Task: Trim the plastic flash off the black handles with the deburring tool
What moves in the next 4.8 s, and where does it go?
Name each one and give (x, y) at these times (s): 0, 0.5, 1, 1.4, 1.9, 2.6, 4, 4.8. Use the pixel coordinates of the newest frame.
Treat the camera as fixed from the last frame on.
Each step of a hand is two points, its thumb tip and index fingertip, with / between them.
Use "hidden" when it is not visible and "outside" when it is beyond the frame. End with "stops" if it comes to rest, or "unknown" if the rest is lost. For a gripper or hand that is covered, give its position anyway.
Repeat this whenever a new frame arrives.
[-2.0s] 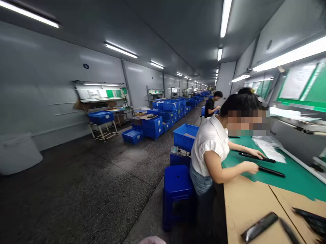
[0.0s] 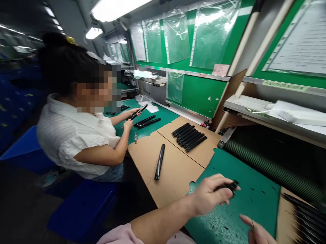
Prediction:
black plastic handle: (226, 187) (226, 183) (233, 185) (237, 187) (236, 184) (226, 172) (254, 180) (227, 163)
pink deburring tool: hidden (264, 204) (269, 205) (272, 206) (270, 202) (263, 193) (271, 209) (241, 198)
left hand: (235, 194)/(242, 189) (233, 190)/(242, 186) (241, 195)/(249, 190) (243, 196)/(251, 192) (245, 195)/(250, 188) (235, 182)/(242, 173) (236, 177)/(229, 168) (239, 156)/(231, 153)

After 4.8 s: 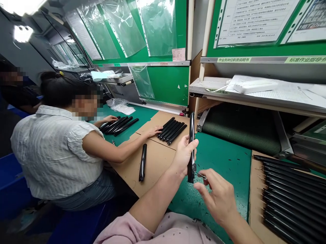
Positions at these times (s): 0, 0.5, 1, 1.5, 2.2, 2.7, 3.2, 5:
black plastic handle: (192, 149) (188, 148) (186, 147) (187, 146) (186, 146) (188, 151) (185, 144) hidden
pink deburring tool: (206, 178) (214, 179) (214, 177) (209, 171) (214, 183) (208, 180) (209, 173) hidden
left hand: (200, 140)/(195, 138) (195, 138)/(193, 138) (191, 137)/(190, 136) (184, 135)/(193, 133) (180, 136)/(189, 134) (186, 139)/(196, 138) (184, 133)/(190, 147) (184, 166)/(199, 163)
right hand: (197, 184)/(198, 179) (189, 183)/(202, 184) (189, 181)/(203, 185) (188, 183)/(199, 174) (189, 186)/(204, 189) (197, 174)/(201, 181) (199, 172)/(197, 167) unknown

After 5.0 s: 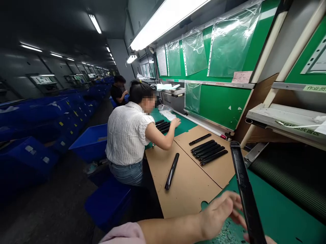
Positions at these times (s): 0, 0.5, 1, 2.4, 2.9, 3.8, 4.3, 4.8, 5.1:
black plastic handle: hidden hidden (232, 187) (201, 186) (232, 189) (237, 195) (258, 216) (260, 220) (255, 218)
pink deburring tool: hidden hidden outside (246, 224) (259, 225) outside outside (319, 218) outside
left hand: (230, 205)/(248, 212) (224, 199)/(241, 200) (230, 163)/(241, 174) (227, 199)/(220, 184) (233, 162)/(239, 174) (238, 170)/(244, 184) (260, 196)/(265, 218) (257, 201)/(275, 231) (258, 202)/(270, 227)

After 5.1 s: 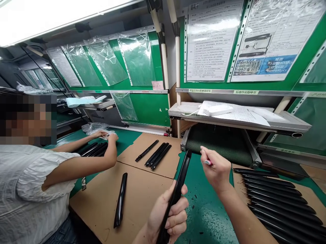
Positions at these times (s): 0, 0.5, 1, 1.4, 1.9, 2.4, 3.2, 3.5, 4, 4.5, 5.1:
black plastic handle: (176, 195) (177, 199) (170, 176) (172, 176) (173, 179) (173, 203) (169, 221) (176, 194) (168, 177) (159, 168) (162, 167)
pink deburring tool: (209, 163) (202, 173) (201, 188) (203, 188) (204, 191) (204, 181) (202, 180) (201, 186) (189, 209) (181, 195) (184, 201)
left hand: (176, 181)/(184, 193) (193, 191)/(190, 193) (180, 182)/(174, 186) (184, 183)/(176, 188) (181, 179)/(175, 189) (184, 195)/(178, 199) (186, 203)/(180, 195) (183, 197)/(178, 199) (165, 162)/(170, 163) (160, 155)/(165, 157) (158, 156)/(167, 158)
right hand: (201, 154)/(199, 148) (185, 171)/(183, 161) (189, 199)/(200, 198) (182, 219)/(195, 200) (183, 213)/(200, 203) (181, 188)/(194, 186) (178, 175)/(192, 181) (186, 171)/(191, 186) (175, 210)/(176, 204) (165, 215)/(175, 200) (178, 207)/(176, 205)

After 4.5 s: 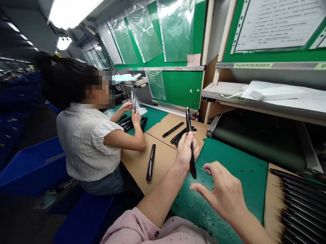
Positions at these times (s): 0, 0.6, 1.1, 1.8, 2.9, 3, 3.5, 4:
black plastic handle: (191, 144) (194, 143) (201, 153) (206, 161) (182, 186) (183, 188) (207, 175) (204, 179)
pink deburring tool: (210, 172) (214, 178) (231, 169) (256, 134) (261, 178) (265, 187) (257, 203) (253, 215)
left hand: (193, 131)/(196, 135) (191, 131)/(200, 136) (197, 136)/(203, 147) (204, 150)/(211, 163) (186, 195)/(186, 184) (188, 194)/(188, 183) (178, 174)/(186, 168) (159, 162)/(172, 163)
right hand: (194, 183)/(203, 174) (209, 181)/(204, 179) (213, 165)/(213, 160) (254, 135)/(254, 129) (243, 170)/(245, 168) (241, 171)/(243, 168) (244, 179)/(244, 173) (240, 187)/(243, 188)

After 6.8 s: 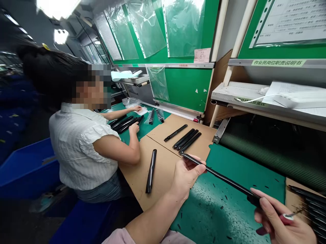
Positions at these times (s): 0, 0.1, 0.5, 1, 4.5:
black plastic handle: (223, 178) (223, 179) (222, 178) (207, 162) (193, 145)
pink deburring tool: (278, 223) (278, 224) (277, 223) (273, 210) hidden
left hand: (207, 166)/(200, 160) (207, 168)/(201, 161) (209, 171)/(203, 163) (198, 154)/(198, 155) (198, 150)/(194, 136)
right hand: (259, 200)/(252, 190) (261, 200)/(254, 190) (258, 200)/(252, 189) (263, 186)/(252, 178) unknown

